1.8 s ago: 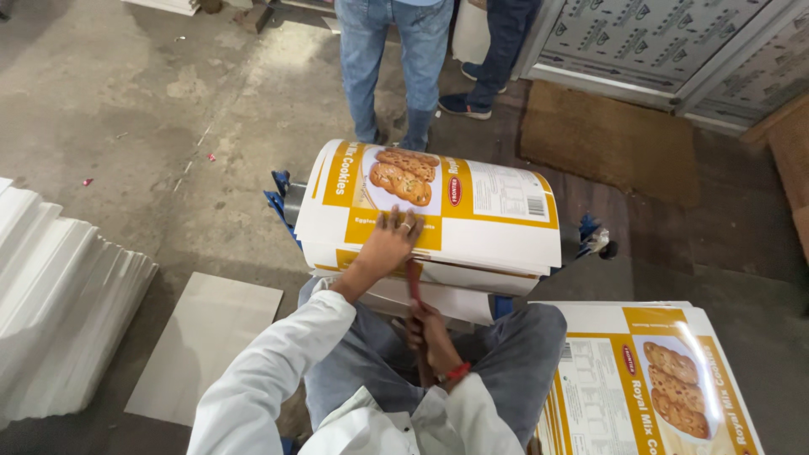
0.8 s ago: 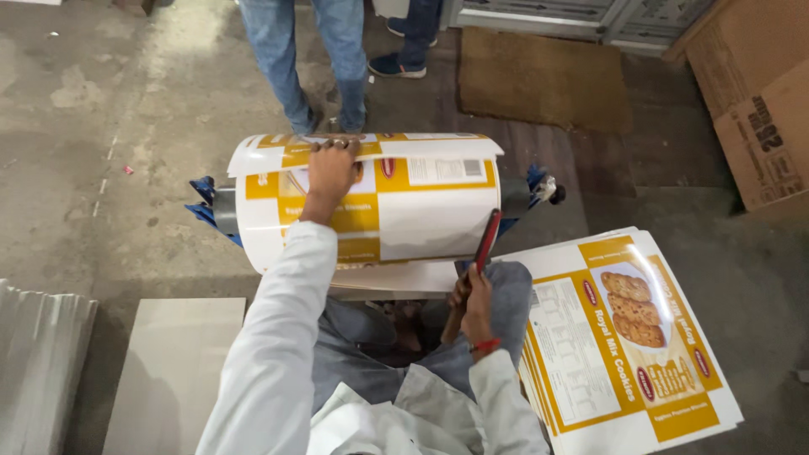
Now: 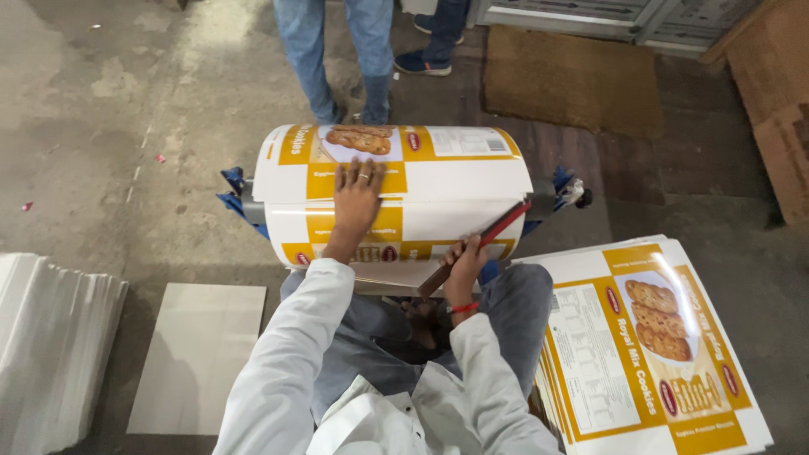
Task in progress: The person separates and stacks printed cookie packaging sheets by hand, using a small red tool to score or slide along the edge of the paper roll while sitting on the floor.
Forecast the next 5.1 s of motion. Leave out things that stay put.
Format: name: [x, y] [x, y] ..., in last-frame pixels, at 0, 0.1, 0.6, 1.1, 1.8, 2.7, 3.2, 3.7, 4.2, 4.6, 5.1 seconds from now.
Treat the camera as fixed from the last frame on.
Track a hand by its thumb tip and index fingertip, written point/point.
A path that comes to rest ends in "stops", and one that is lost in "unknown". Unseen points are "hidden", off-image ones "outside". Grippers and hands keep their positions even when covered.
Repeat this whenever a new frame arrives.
long red knife with wooden handle: [477, 245] [463, 255] [481, 267] [355, 310] [454, 254] [353, 296] [442, 273] [504, 249] [369, 295] [435, 275] [496, 264]
bunch of printed cookie packaging sheets: [394, 159] [394, 160] [394, 163] [393, 165] [400, 149] [398, 174] [400, 174] [390, 135] [400, 171] [389, 171] [394, 153]
roll of printed cookie packaging: [394, 221] [395, 223] [395, 228] [399, 232] [400, 214] [400, 245] [400, 244] [387, 196] [401, 237] [392, 239] [391, 216]
left hand: [380, 199]/[381, 165] [379, 201]/[382, 167] [372, 203]/[379, 172] [373, 205]/[380, 174] [386, 185]/[387, 154] [380, 213]/[384, 190] [385, 216]/[387, 188] [380, 167]/[377, 136] [382, 204]/[385, 177] [380, 219]/[375, 184] [385, 180]/[381, 150]
right hand: [476, 237]/[466, 244] [464, 244]/[453, 252] [482, 256]/[474, 262] [345, 258]/[337, 261] [450, 241]/[447, 252] [345, 277]/[340, 280] [448, 244]/[439, 262] [509, 244]/[494, 255] [369, 266]/[365, 280] [437, 251]/[432, 269] [504, 256]/[488, 265]

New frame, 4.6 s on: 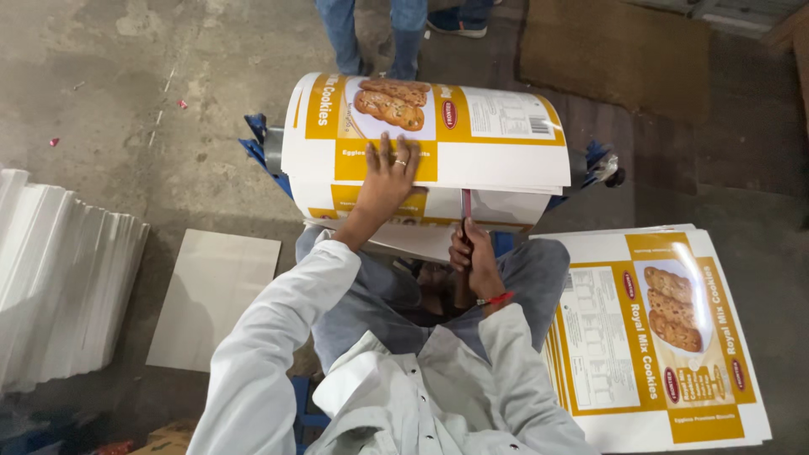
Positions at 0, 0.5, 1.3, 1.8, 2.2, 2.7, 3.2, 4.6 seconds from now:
long red knife with wooden handle: [464, 243] [527, 238] [458, 233] [445, 241] [476, 231] [528, 236] [381, 248] [390, 256]
bunch of printed cookie packaging sheets: [427, 130] [433, 113] [435, 118] [431, 122] [434, 116] [420, 112] [432, 133] [430, 139]
roll of printed cookie packaging: [423, 202] [424, 179] [427, 187] [427, 192] [429, 181] [415, 175] [429, 208] [430, 212]
left hand: [413, 180]/[412, 143] [422, 140]/[421, 108] [412, 147]/[417, 123] [409, 151]/[414, 126] [419, 148]/[420, 119] [407, 127]/[408, 118] [407, 164]/[414, 141] [409, 178]/[419, 155]
right hand: [469, 218]/[461, 237] [536, 231]/[518, 239] [464, 209]/[459, 220] [447, 219]/[444, 227] [483, 215]/[476, 229] [532, 227]/[517, 235] [379, 232]/[376, 240] [392, 235]/[388, 238]

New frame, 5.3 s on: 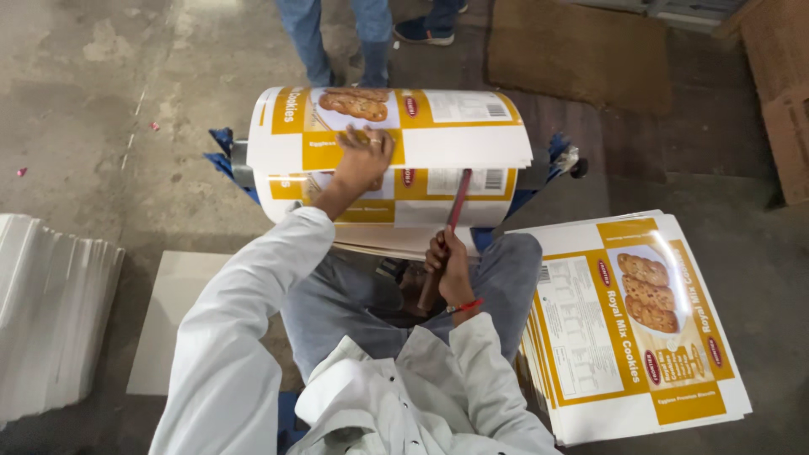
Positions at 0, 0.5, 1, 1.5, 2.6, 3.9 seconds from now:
long red knife with wooden handle: [447, 238] [441, 238] [420, 259] hidden [442, 350] [442, 350]
bunch of printed cookie packaging sheets: [389, 126] [391, 146] [395, 155] [388, 138] [386, 199] [349, 184]
roll of printed cookie packaging: [386, 192] [393, 212] [395, 222] [388, 199] hidden [484, 174]
left hand: [373, 159]/[378, 132] [373, 177]/[379, 157] [375, 188]/[382, 166] [376, 166]/[383, 150] [254, 243]/[251, 241] [307, 257]/[315, 244]
right hand: [449, 226]/[442, 242] [450, 223]/[441, 233] [416, 233]/[415, 253] [442, 356]/[451, 353] [512, 264]/[507, 259] [436, 254]/[426, 247]

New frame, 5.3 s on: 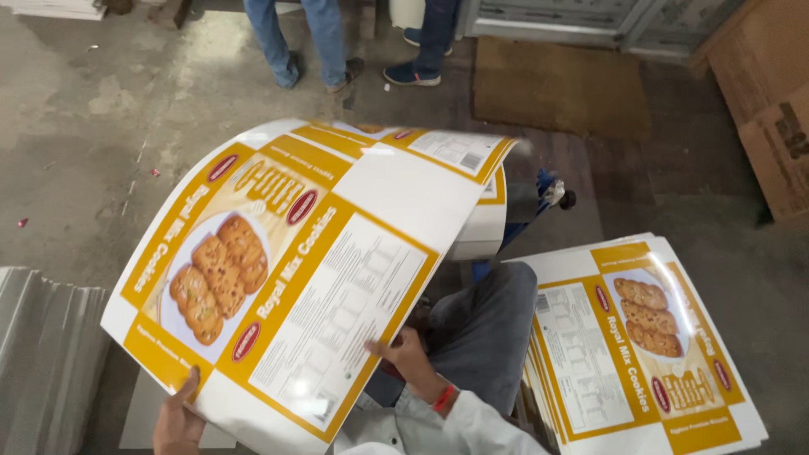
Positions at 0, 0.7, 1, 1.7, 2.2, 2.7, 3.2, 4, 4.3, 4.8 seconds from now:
long red knife with wooden handle: [439, 384] [439, 384] [439, 384] [439, 384] [439, 384] [453, 392] [465, 399] [577, 411] [642, 424] [711, 359]
bunch of printed cookie packaging sheets: [316, 265] [356, 269] [381, 251] [525, 203] [420, 231] [407, 229] [415, 233] [395, 229] [398, 237] [395, 239]
left hand: [195, 370]/[195, 362] [209, 348]/[211, 344] [184, 341]/[185, 340] [308, 211]/[304, 215] [299, 214]/[299, 198] [467, 383]/[469, 345] [485, 327]/[483, 322] [525, 343]/[526, 325] [524, 348]/[522, 325] [507, 352]/[503, 333]
right hand: [374, 334]/[372, 329] [474, 269]/[482, 250] [543, 226]/[539, 215] [572, 281]/[579, 288] [455, 345]/[429, 315] [435, 356]/[423, 317] [501, 432]/[499, 402] [598, 431]/[606, 419] [643, 442]/[659, 436] [705, 410]/[714, 414]

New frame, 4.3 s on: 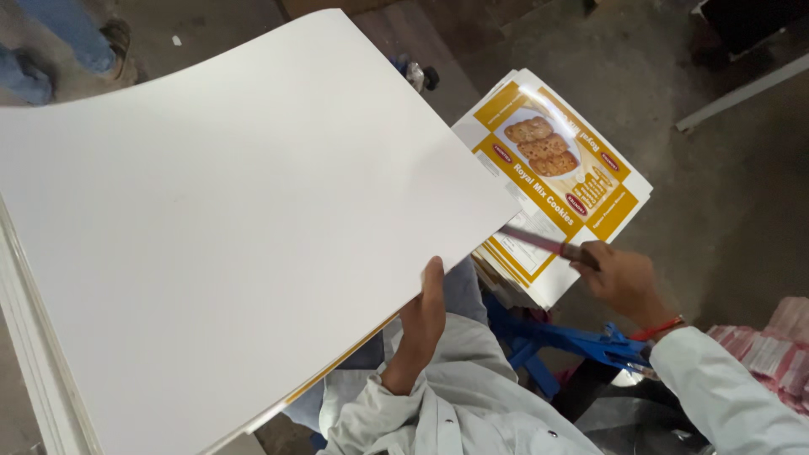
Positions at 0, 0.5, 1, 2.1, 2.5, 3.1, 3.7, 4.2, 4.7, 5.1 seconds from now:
long red knife with wooden handle: [562, 250] [591, 163] [505, 190] outside [434, 294] [429, 301] stops
bunch of printed cookie packaging sheets: [247, 240] [249, 239] [243, 239] [249, 188] [251, 167] [307, 179] [287, 217] [312, 185] [286, 199] [303, 208]
left hand: [437, 263]/[425, 240] [426, 274]/[415, 255] [394, 273]/[392, 257] [371, 267]/[369, 260] [331, 245]/[330, 241] [425, 244]/[420, 235] [204, 313]/[218, 315] [236, 319]/[227, 311] [243, 321]/[229, 307] [170, 270]/[178, 272]
right hand: [569, 263]/[579, 250] [603, 208]/[611, 206] [506, 201]/[516, 187] outside [463, 282]/[446, 273] [467, 161]/[453, 153] [564, 124]/[598, 84] [340, 332]/[303, 322] [327, 340]/[309, 321] [402, 112]/[412, 122]

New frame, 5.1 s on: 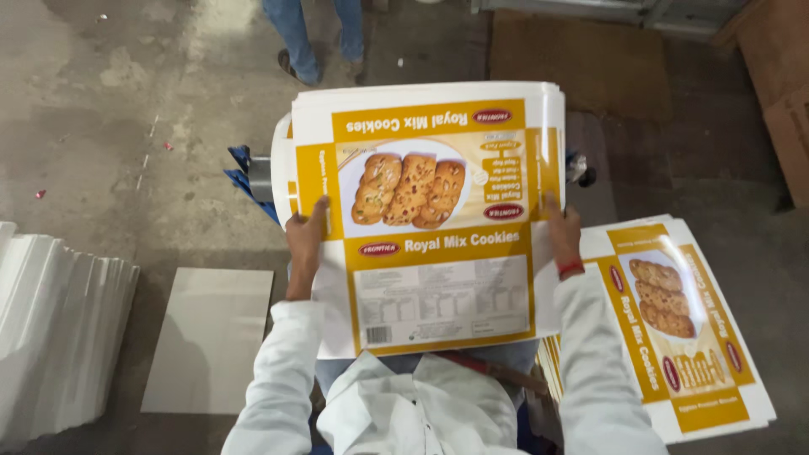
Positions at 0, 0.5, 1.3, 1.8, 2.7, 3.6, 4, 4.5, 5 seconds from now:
bunch of printed cookie packaging sheets: [432, 221] [436, 204] [435, 253] [443, 251] [396, 203] [388, 215] [392, 195] [476, 164] [435, 168]
left hand: [317, 203]/[317, 209] [268, 220]/[275, 219] [257, 280]/[249, 239] [271, 276]/[271, 236] [383, 220]/[388, 202] [401, 322]/[403, 307] [375, 268]/[371, 253] [465, 112]/[422, 62] [317, 103]/[311, 104]
right hand: [560, 196]/[562, 210] [591, 224]/[590, 224] [580, 284]/[582, 253] [566, 297]/[570, 273] [426, 274]/[405, 235] [377, 143]/[383, 85] [469, 137]/[464, 121] [511, 225]/[511, 218] [527, 225]/[522, 225]

